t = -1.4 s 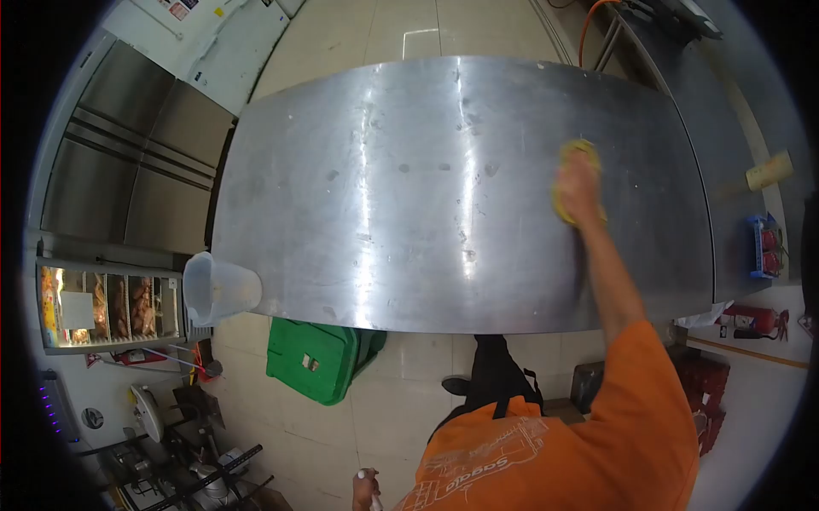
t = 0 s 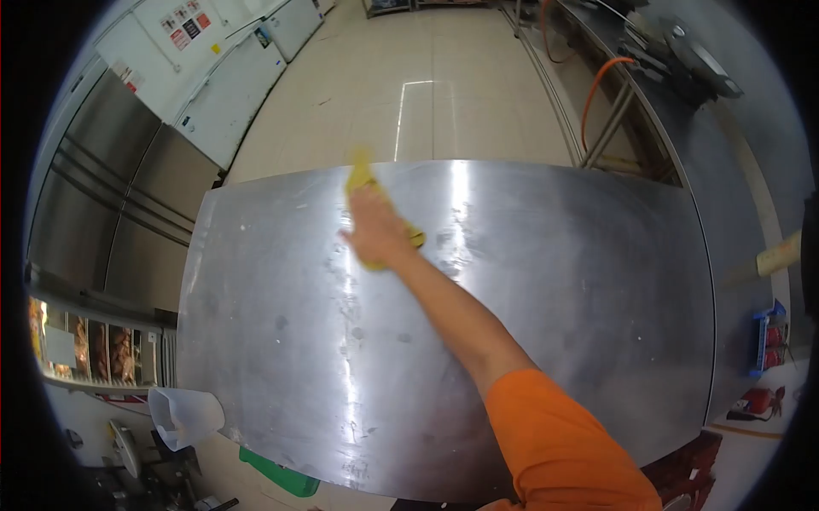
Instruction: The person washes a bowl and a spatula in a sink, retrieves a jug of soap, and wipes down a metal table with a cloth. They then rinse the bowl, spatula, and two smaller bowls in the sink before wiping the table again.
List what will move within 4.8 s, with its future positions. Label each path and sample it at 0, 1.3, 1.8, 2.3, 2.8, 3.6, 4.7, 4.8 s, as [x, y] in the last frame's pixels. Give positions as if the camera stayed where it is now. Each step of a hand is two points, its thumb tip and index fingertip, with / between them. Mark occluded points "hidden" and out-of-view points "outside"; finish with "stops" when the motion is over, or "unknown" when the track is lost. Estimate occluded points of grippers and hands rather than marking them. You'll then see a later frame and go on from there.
yellow cloth: [375, 215] [601, 389] [251, 433] [626, 432] [290, 454] [537, 266] [275, 275] [215, 318]
clear plastic measuring jug: [186, 416] [186, 416] [186, 416] [186, 416] [186, 416] [183, 418] outside outside
white-handled knife: hidden outside outside outside outside [191, 482] outside outside
left hand: [311, 506]/[321, 509] outside outside outside [241, 506]/[242, 504] [167, 433]/[168, 430] outside outside
right hand: [344, 245]/[353, 208] [571, 400]/[590, 375] [248, 454]/[241, 426] [613, 438]/[635, 417] [284, 467]/[273, 438] [517, 259]/[532, 249] [264, 288]/[272, 260] [210, 336]/[212, 308]

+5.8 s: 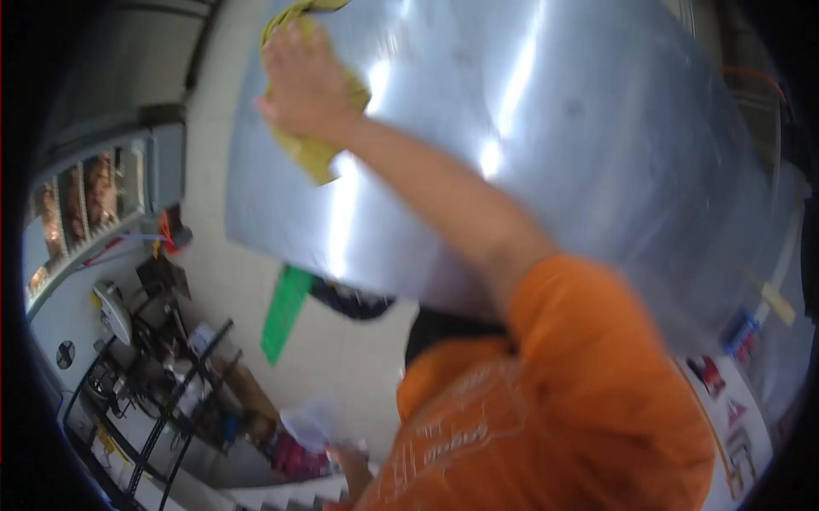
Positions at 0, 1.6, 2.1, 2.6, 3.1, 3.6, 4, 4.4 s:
yellow cloth: [311, 92] hidden [432, 357] [305, 458] [271, 479] [256, 488] [236, 489] [222, 451]
clear plastic measuring jug: [310, 423] hidden [383, 421] [432, 444] [407, 451] [378, 470] [300, 474] [254, 463]
white-handled knife: hidden hidden [434, 444] [428, 457] [424, 466] [374, 489] [305, 491] [261, 480]

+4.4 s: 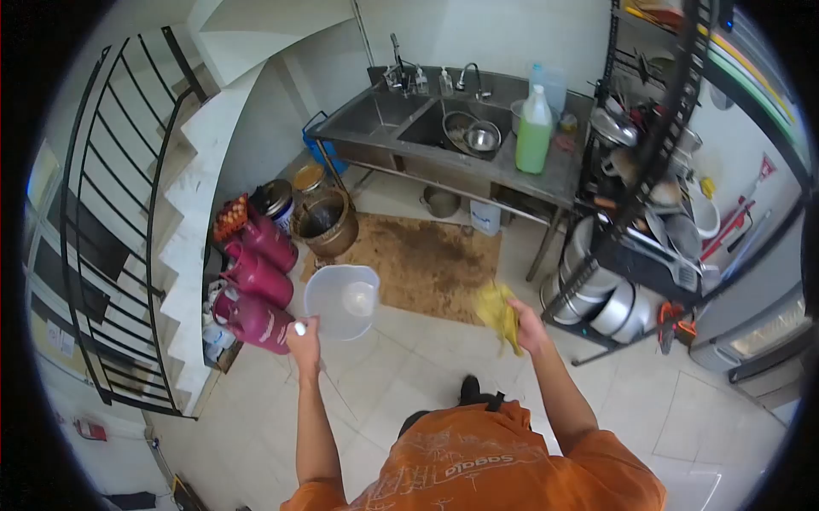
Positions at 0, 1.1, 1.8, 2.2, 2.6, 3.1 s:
yellow cloth: [499, 316] hidden [471, 225] [445, 145] [447, 106] [394, 102]
clear plastic measuring jug: [342, 301] [477, 128] [491, 180] [503, 190] [497, 202] [497, 202]
white-handled knife: [322, 367] [472, 103] [487, 135] [489, 138] hidden hidden
left hand: [314, 317]/[311, 329] [480, 121]/[478, 118] [477, 147]/[478, 148] [480, 146]/[483, 147] [424, 113]/[427, 112] [387, 91]/[386, 87]
right hand: [509, 301]/[495, 298] [504, 259]/[497, 273] [479, 220]/[479, 227] [452, 131]/[458, 145] [451, 98]/[455, 105] [401, 98]/[400, 102]

